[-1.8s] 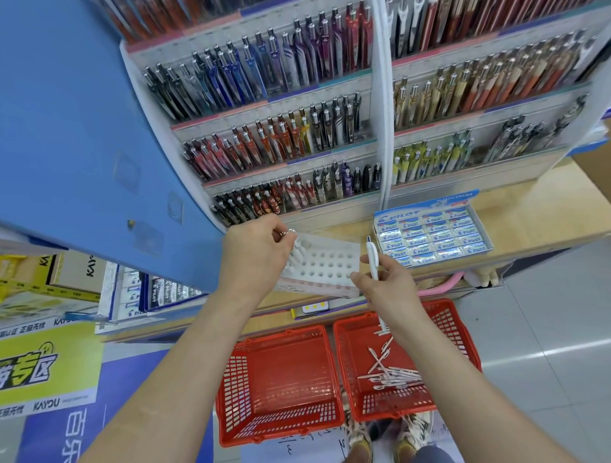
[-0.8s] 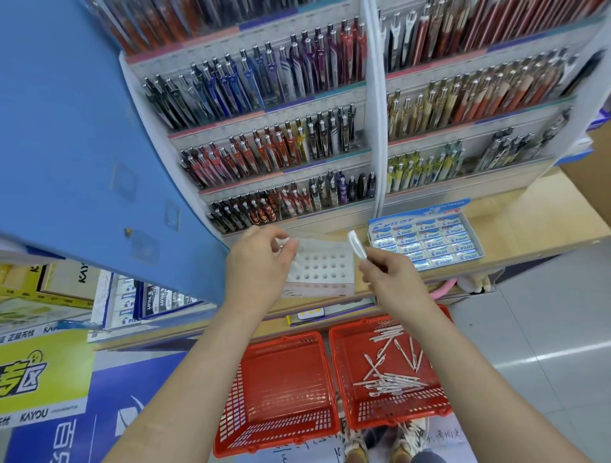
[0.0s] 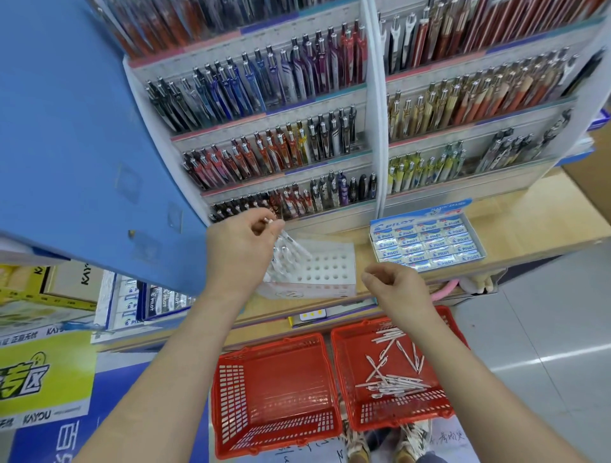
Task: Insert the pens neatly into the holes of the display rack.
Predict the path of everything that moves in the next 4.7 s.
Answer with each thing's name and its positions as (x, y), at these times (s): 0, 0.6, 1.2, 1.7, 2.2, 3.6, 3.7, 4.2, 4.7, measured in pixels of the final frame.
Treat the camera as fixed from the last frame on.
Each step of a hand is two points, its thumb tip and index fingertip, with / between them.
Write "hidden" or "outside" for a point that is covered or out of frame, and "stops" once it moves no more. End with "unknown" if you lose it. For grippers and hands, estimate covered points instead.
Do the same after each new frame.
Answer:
white click pen: (289, 240) (298, 249) (298, 247) (312, 256) hidden hidden hidden hidden hidden
bunch of white pens: (396, 385) (396, 385) (396, 385) (396, 385) (396, 385) (434, 361) (443, 361) (542, 369) (533, 323)
white click pen: hidden hidden hidden hidden hidden (415, 357) (426, 357) (495, 353) (460, 348)
left hand: (281, 216)/(282, 221) (297, 228)/(293, 235) (301, 229)/(292, 226) (369, 280)/(373, 284) (385, 376)/(390, 374) (415, 365)/(418, 375) (427, 366)/(430, 379) (505, 374)/(501, 392) (469, 366)/(459, 380)
right hand: (362, 274)/(363, 277) (354, 271)/(354, 274) (355, 265)/(352, 265) (466, 324)/(460, 325) (452, 380)/(452, 372) (421, 351)/(425, 365) (427, 354)/(431, 366) (502, 347)/(508, 352) (491, 308)/(475, 312)

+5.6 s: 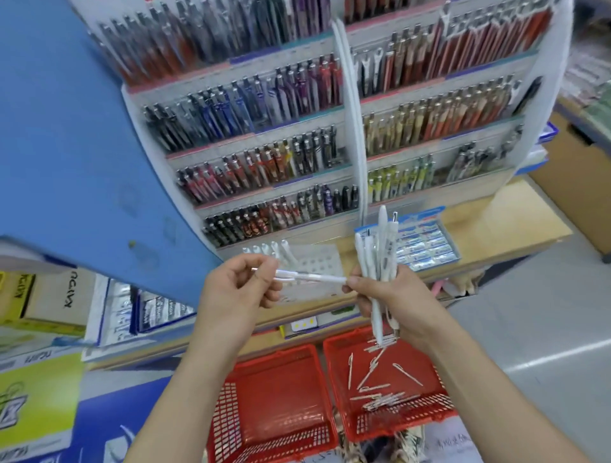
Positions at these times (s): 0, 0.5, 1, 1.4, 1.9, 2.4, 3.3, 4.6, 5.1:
bunch of white pens: (380, 272) (366, 261) (357, 266) (357, 266) (360, 266) (359, 267) (359, 260) stops
white click pen: (304, 277) (280, 255) (287, 256) (290, 259) (290, 261) hidden hidden hidden hidden
white click pen: hidden hidden hidden hidden hidden (336, 272) (332, 274) (280, 264) (279, 270)
left hand: (273, 261)/(276, 265) (263, 241)/(264, 242) (280, 242)/(276, 242) (285, 243)/(284, 249) (286, 248)/(287, 247) (328, 237)/(334, 253) (314, 274)/(313, 268) (274, 252)/(274, 252) (280, 257)/(276, 257)
right hand: (346, 281)/(353, 281) (348, 267)/(356, 271) (342, 273)/(345, 276) (342, 273)/(344, 277) (344, 273)/(346, 278) (334, 267)/(326, 278) (326, 269)/(323, 270) (339, 264)/(345, 269) (340, 273)/(344, 274)

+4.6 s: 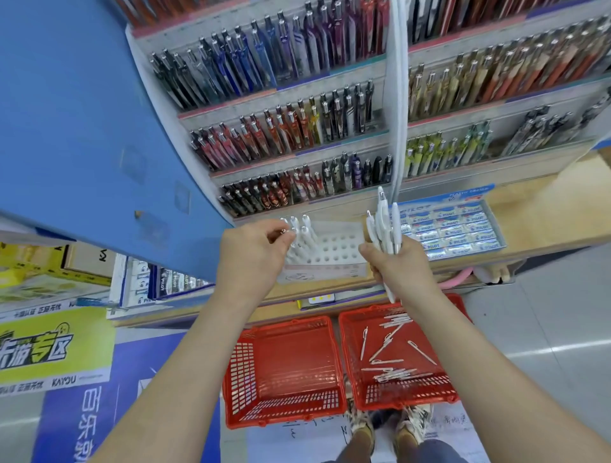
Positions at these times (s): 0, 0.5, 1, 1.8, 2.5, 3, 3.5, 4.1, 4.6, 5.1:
bunch of white pens: (386, 239) (382, 241) (385, 237) (405, 243) (406, 247) (401, 249) (398, 237) (382, 230) (375, 254) (375, 255)
white click pen: hidden hidden (361, 236) (300, 213) (318, 227) (317, 230) hidden hidden hidden hidden
white click pen: hidden hidden hidden hidden hidden (389, 252) (366, 245) (292, 239) (298, 253) (306, 254)
left hand: (292, 229)/(292, 229) (299, 234)/(294, 234) (315, 213)/(318, 215) (281, 188)/(280, 187) (317, 200)/(315, 205) (325, 211)/(314, 214) (356, 216)/(357, 222) (265, 221)/(268, 218) (290, 237)/(290, 234) (301, 239)/(300, 242)
right hand: (363, 246)/(370, 252) (364, 255)/(367, 256) (362, 242)/(355, 248) (382, 245)/(377, 245) (384, 250)/(381, 246) (383, 262)/(375, 260) (369, 263)/(364, 258) (362, 240)/(371, 251) (355, 268)/(364, 269) (354, 266)/(364, 267)

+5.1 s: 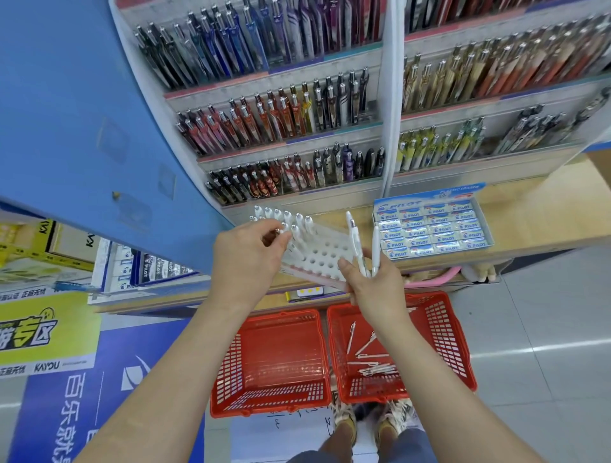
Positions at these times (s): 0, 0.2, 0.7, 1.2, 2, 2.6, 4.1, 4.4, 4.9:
bunch of white pens: (363, 248) (364, 248) (365, 237) (360, 234) (382, 229) (381, 241) hidden hidden hidden
white click pen: hidden hidden hidden (327, 229) (293, 222) (302, 231) hidden hidden hidden
white click pen: hidden hidden hidden hidden (370, 217) (357, 226) (354, 269) (316, 226) (316, 224)
white click pen: hidden hidden hidden (370, 232) (394, 239) (394, 249) (386, 242) (407, 248) (388, 257)
left hand: (288, 229)/(287, 233) (291, 232)/(292, 234) (302, 224)/(293, 227) (331, 210)/(329, 214) (284, 199)/(285, 202) (310, 218)/(305, 218) (324, 221)/(324, 216) (284, 189)/(286, 188) (312, 201)/(312, 202)
right hand: (341, 259)/(351, 260) (342, 256)/(350, 255) (345, 245)/(352, 254) (336, 248)/(334, 245) (375, 235)/(365, 237) (373, 240)/(365, 245) (347, 253)/(332, 256) (379, 249)/(372, 242) (387, 253)/(369, 251)

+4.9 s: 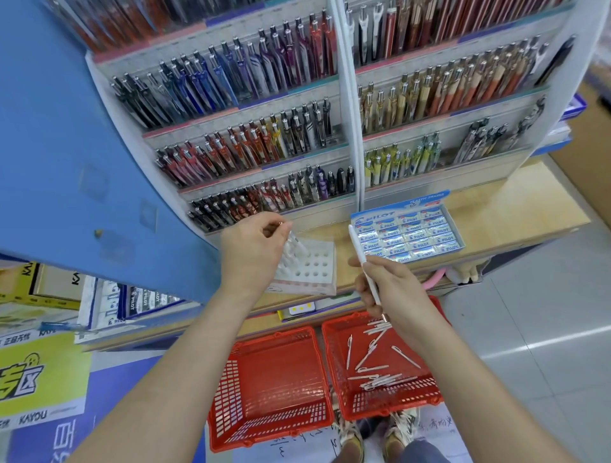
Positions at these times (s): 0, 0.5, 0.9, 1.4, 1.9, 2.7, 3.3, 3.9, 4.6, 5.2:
white click pen: (365, 267) (358, 262) (357, 264) (341, 253) (309, 249) (294, 250) (290, 243) hidden hidden hidden
left hand: (289, 221)/(289, 222) (304, 230)/(297, 233) (311, 235)/(319, 219) (319, 263)/(319, 258) (273, 243)/(270, 237) (293, 244)/(292, 248) (299, 239)/(293, 227) (329, 330)/(343, 326) (373, 362)/(364, 345) (354, 354)/(344, 338)
right hand: (364, 263)/(347, 263) (365, 267)/(347, 268) (355, 261)/(351, 266) (357, 240)/(358, 245) (352, 251)/(347, 253) (335, 276)/(333, 273) (332, 265)/(333, 260) (423, 322)/(416, 319) (415, 359)/(414, 353) (397, 352)/(396, 349)

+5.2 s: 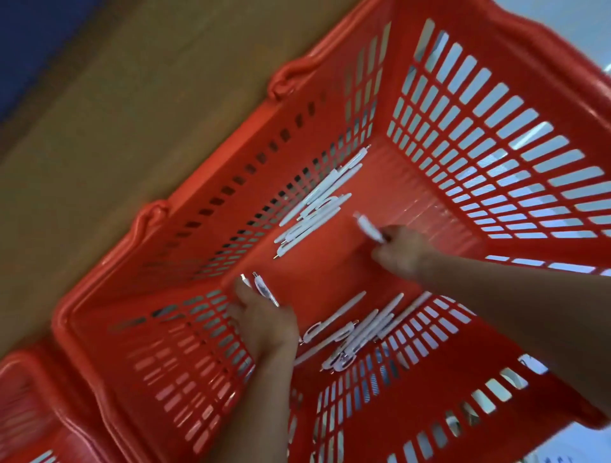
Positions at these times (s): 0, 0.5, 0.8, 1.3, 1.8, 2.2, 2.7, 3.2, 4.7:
bunch of white pens: (313, 221) (323, 236) (353, 244) hidden hidden hidden hidden hidden hidden
white click pen: (265, 291) (288, 287) (315, 294) hidden hidden hidden hidden hidden hidden
left hand: (280, 308)/(241, 285) (293, 279)/(288, 287) (315, 276)/(314, 287) unknown
right hand: (373, 250)/(369, 245) (345, 231)/(332, 221) (356, 272)/(367, 285) unknown

